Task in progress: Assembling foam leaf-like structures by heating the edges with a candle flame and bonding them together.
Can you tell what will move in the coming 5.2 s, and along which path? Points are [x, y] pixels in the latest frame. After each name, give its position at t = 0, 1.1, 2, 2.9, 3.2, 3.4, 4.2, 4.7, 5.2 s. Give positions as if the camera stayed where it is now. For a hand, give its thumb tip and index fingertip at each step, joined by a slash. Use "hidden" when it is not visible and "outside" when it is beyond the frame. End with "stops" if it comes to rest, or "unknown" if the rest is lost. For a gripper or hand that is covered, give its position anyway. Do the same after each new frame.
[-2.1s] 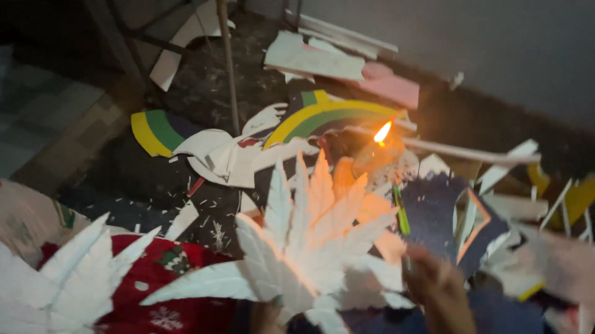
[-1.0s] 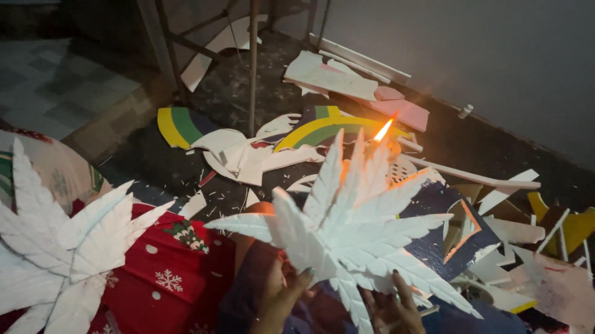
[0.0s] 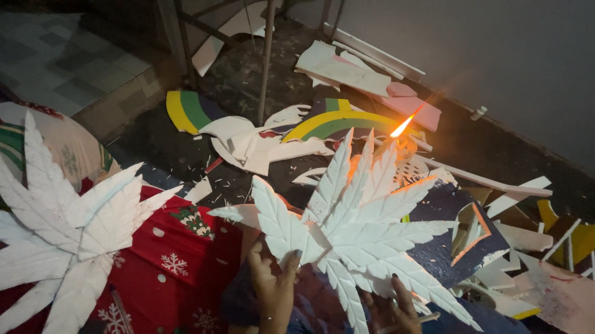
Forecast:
white foam leaf cluster: [363, 232] [364, 238] [358, 236] [352, 243] [350, 245] [323, 236] [301, 227] [277, 220] [266, 217]
small white foam leaf piece: [283, 225] [296, 227] [293, 221] [283, 214] [282, 214] [258, 213] [234, 206] [232, 210] [205, 206]
green craft knife: [405, 219] [405, 219] [405, 219] [405, 219] [405, 219] [405, 219] [405, 219] [392, 188] [402, 209]
translucent glue stick: [429, 317] [430, 317] [418, 310] [416, 314] [416, 313] [423, 281] [439, 201] [422, 200] [404, 200]
left hand: [297, 257]/[270, 240] [300, 260]/[282, 232] [295, 256]/[275, 236] [278, 251]/[270, 240] [276, 252]/[265, 244] [258, 248]/[246, 246] [238, 238]/[226, 244] [231, 237]/[220, 243] [209, 233]/[200, 235]
right hand: [393, 305]/[394, 280] [393, 307]/[393, 287] [384, 302]/[382, 280] [388, 309]/[383, 290] [383, 309]/[380, 291] [364, 287]/[358, 270] [430, 219]/[434, 217] [395, 205]/[408, 192] [415, 228]/[419, 221]

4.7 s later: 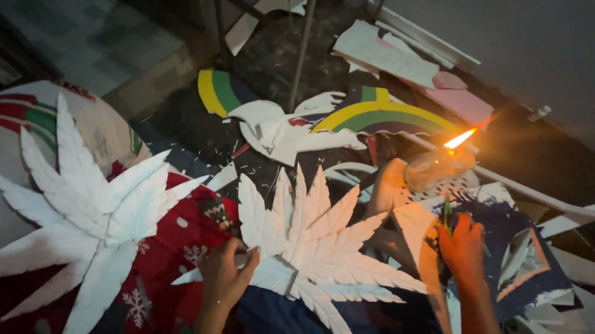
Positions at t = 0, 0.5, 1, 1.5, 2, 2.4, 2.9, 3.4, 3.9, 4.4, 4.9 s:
white foam leaf cluster: [314, 252] [304, 252] [304, 252] [304, 252] [299, 253] [299, 250] [304, 249] [335, 264] [344, 267] [342, 269] [348, 268]
small white foam leaf piece: [258, 219] [232, 213] [234, 210] [185, 261] stops
green craft knife: [447, 216] [455, 244] [290, 271] [274, 273] [251, 271] [252, 268] [252, 267] [283, 276] [288, 266] [288, 273] [337, 284]
left hand: [257, 252]/[244, 256] [233, 247]/[223, 248] [225, 247]/[215, 247] [160, 285]/[149, 286] [258, 272]/[251, 266] [267, 270]/[262, 264] [273, 270]/[267, 267] [289, 279]/[284, 278] [296, 282]/[289, 277] [299, 280]/[290, 280] [294, 274]/[291, 274]
right hand: [442, 230]/[460, 216] [466, 262]/[471, 253] [312, 296]/[308, 273] [301, 292]/[293, 267] [291, 292]/[277, 261] [290, 290]/[279, 260] [296, 293]/[283, 259] [315, 306]/[306, 273] [315, 297]/[307, 262] [319, 307]/[308, 272] [364, 324]/[355, 286]

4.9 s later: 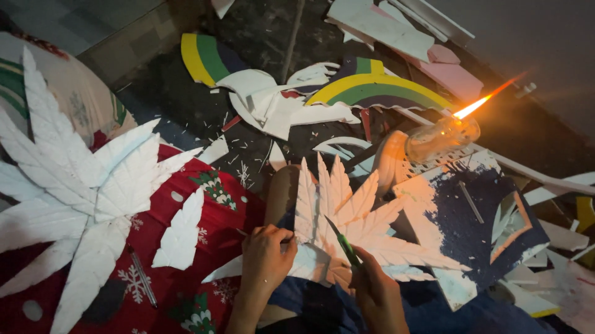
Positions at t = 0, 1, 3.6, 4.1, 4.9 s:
white foam leaf cluster: [351, 232] [311, 136] [539, 242] [544, 222] [537, 218]
green craft knife: [345, 245] [433, 279] [566, 308] [557, 293] [540, 278]
left hand: [294, 242]/[290, 242] [242, 182]/[241, 169] outside [519, 283]/[557, 257] [519, 279]/[546, 244]
right hand: [361, 286]/[353, 252] [435, 303]/[432, 277] [552, 317]/[558, 308] [543, 314]/[566, 296] [521, 306]/[543, 280]

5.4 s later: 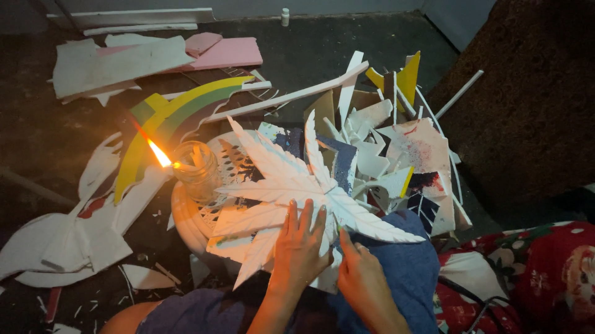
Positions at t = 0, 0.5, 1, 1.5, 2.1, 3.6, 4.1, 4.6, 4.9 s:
right hand: [347, 266]/[342, 231] [350, 261]/[344, 231] [349, 257]/[342, 228] [346, 254]/[341, 226] [347, 257]/[342, 233] [355, 257]/[344, 239] [354, 252]/[345, 244] [352, 256]/[346, 251] [350, 262]/[342, 250]

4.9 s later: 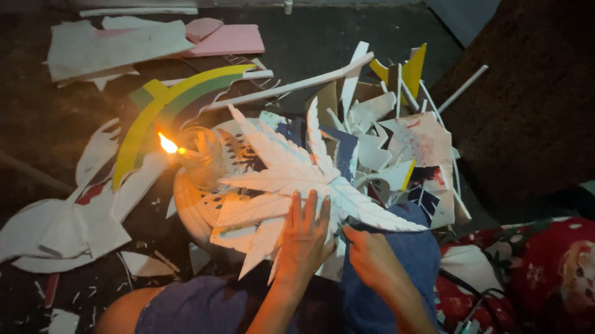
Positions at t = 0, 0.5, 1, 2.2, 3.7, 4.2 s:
white foam leaf cluster: [299, 184] [299, 184] [303, 184] [302, 178] [395, 161] hidden
green craft knife: [342, 227] [347, 238] [355, 251] [336, 264] hidden hidden
left hand: [333, 242]/[326, 199] [333, 243]/[326, 199] [334, 243]/[328, 200] [334, 239]/[325, 199] [190, 314]/[139, 285] outside
right hand: [353, 251]/[345, 240] [355, 264]/[348, 238] [364, 276]/[359, 250] [355, 224]/[350, 209] [368, 243]/[362, 239] unknown

